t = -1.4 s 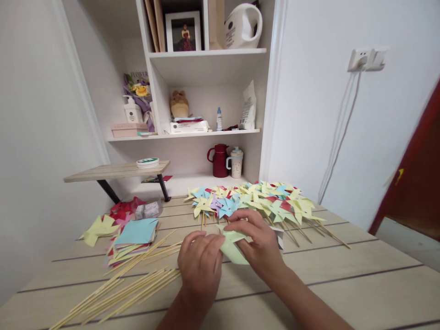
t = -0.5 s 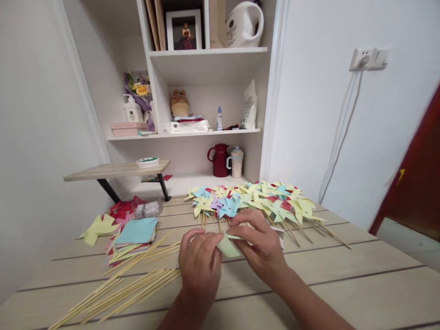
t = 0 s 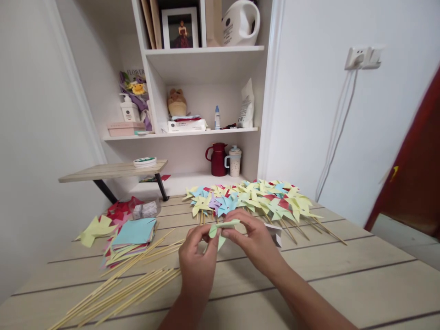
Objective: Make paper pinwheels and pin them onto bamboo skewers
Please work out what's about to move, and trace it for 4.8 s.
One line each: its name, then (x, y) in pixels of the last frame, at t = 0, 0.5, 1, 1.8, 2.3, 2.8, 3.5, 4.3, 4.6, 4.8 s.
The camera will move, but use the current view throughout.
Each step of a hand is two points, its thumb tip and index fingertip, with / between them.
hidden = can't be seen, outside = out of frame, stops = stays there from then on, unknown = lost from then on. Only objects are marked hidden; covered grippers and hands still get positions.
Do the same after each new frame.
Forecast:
light green paper pinwheel: (222, 230) (234, 240) (245, 230) (232, 234) (233, 234) (232, 234) (233, 244) stops
bamboo skewer: hidden hidden hidden hidden hidden (152, 255) (195, 228) (203, 238) (205, 234) (209, 237)
left hand: (217, 231)/(215, 230) (218, 239)/(225, 236) (205, 240)/(211, 218) (139, 278)/(144, 277) (156, 276)/(160, 282) (156, 277)/(162, 277) (199, 223)/(204, 220) (213, 230)/(211, 228) (214, 232)/(213, 231) (218, 235)/(217, 234)
right hand: (222, 230)/(222, 228) (234, 229)/(226, 233) (240, 225)/(240, 226) (229, 233)/(231, 227) (231, 233)/(233, 229) (231, 234)/(232, 230) (231, 238)/(230, 241) (233, 239)/(228, 242) (238, 234)/(232, 236) (235, 234)/(229, 240)

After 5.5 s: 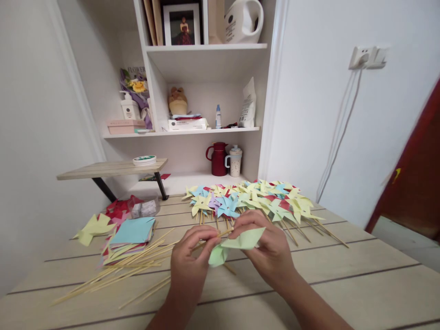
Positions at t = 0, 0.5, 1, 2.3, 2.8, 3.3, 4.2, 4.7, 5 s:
light green paper pinwheel: (234, 245) (234, 245) (234, 245) (235, 242) (234, 242) (237, 240) (240, 240) (239, 233) (238, 228)
bamboo skewer: (208, 239) (208, 240) (210, 240) (215, 238) (216, 240) (218, 241) (211, 233) stops
left hand: (217, 238)/(219, 239) (215, 241)/(216, 241) (213, 242)/(216, 241) (200, 252)/(216, 243) (200, 253)/(215, 245) (198, 260)/(217, 248) (207, 234)/(210, 224) (203, 235)/(209, 233) (205, 234)/(208, 231)
right hand: (235, 234)/(228, 239) (236, 234)/(229, 240) (236, 234)/(230, 239) (234, 235)/(233, 240) (234, 237)/(234, 240) (234, 237)/(234, 241) (247, 232)/(238, 237) (247, 229)/(241, 233) (244, 225)/(239, 226)

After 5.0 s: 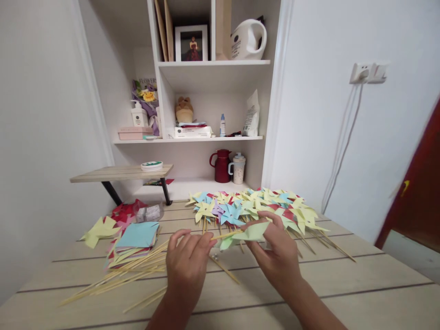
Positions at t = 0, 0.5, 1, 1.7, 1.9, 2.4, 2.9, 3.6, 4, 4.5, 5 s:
light green paper pinwheel: (243, 236) (228, 226) (206, 210) (200, 210) (196, 207) (195, 208) (197, 203) (296, 204) (310, 213) (310, 215) (284, 189)
bamboo skewer: (217, 237) (208, 237) (203, 234) (199, 243) (200, 243) (204, 239) (207, 231) (308, 235) (330, 247) (328, 244) (296, 217)
left hand: (211, 240)/(214, 237) (208, 236)/(213, 237) (207, 228)/(212, 236) (203, 229)/(206, 229) (200, 226)/(205, 228) (202, 225)/(209, 228) (207, 227)/(212, 225) (206, 243)/(210, 236) stops
right hand: (249, 233)/(244, 234) (247, 227)/(250, 211) (250, 221)/(251, 208) (213, 255)/(210, 257) (209, 260)/(205, 254) (211, 258)/(212, 269) (215, 251)/(218, 263) (315, 247)/(315, 259) (351, 267)/(350, 276) (347, 264)/(346, 271) (300, 232)/(302, 239)

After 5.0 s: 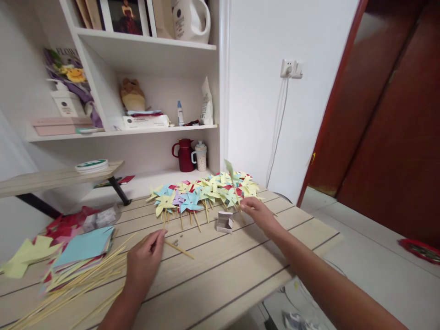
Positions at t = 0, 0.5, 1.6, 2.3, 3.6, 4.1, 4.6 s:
light green paper pinwheel: (230, 174) (194, 193) (210, 194) (209, 197) stops
bamboo skewer: (239, 196) (205, 218) (217, 213) (213, 217) hidden hidden hidden
left hand: (163, 235)/(166, 231) (163, 235)/(166, 232) (174, 242)/(178, 249) (144, 237)/(151, 233) (104, 262)/(108, 239) (96, 256)/(102, 242) (91, 260)/(99, 244)
right hand: (241, 207)/(243, 212) (208, 228)/(216, 235) (225, 223)/(228, 231) (225, 213)/(226, 220) (165, 274)/(166, 281) (167, 272)/(168, 279) (169, 284)/(176, 293)

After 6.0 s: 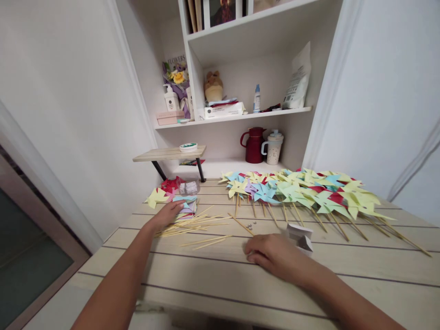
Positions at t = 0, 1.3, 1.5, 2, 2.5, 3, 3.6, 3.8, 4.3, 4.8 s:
light blue paper square: (186, 201) (186, 201) (182, 201) (176, 194) (237, 196) (256, 210) (242, 211) (241, 211) (235, 203) (244, 203)
left hand: (185, 204)/(188, 204) (187, 203)/(187, 205) (181, 199)/(183, 199) (173, 193)/(176, 193) (233, 217)/(250, 215) (239, 206)/(228, 189) (234, 206)/(239, 203) (240, 211)/(244, 207) (229, 201)/(235, 195) (222, 196)/(239, 195)
right hand: (251, 255)/(252, 263) (254, 257)/(251, 263) (253, 247)/(251, 256) (253, 244)/(251, 253) (267, 209)/(252, 201) (265, 208)/(262, 209) (249, 205)/(254, 210) (251, 205)/(252, 208) (248, 210)/(250, 197) (258, 205)/(257, 193)

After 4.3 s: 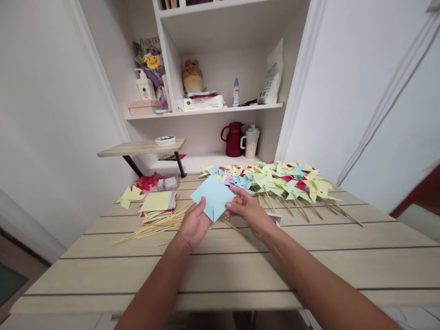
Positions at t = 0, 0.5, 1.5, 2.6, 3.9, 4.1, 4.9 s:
light blue paper square: (213, 197) (221, 196) (218, 201) (216, 198) (224, 203) (223, 204) (234, 195)
left hand: (207, 196)/(214, 189) (200, 191)/(217, 188) (210, 202)/(214, 195) (207, 199)/(213, 189) (227, 218)/(229, 197) (228, 216)/(228, 197) (223, 218)/(211, 198)
right hand: (226, 203)/(228, 190) (235, 198)/(235, 185) (238, 201)/(235, 183) (228, 216)/(219, 211) (231, 206)/(232, 208) (230, 207)/(232, 208) (236, 198)/(233, 194)

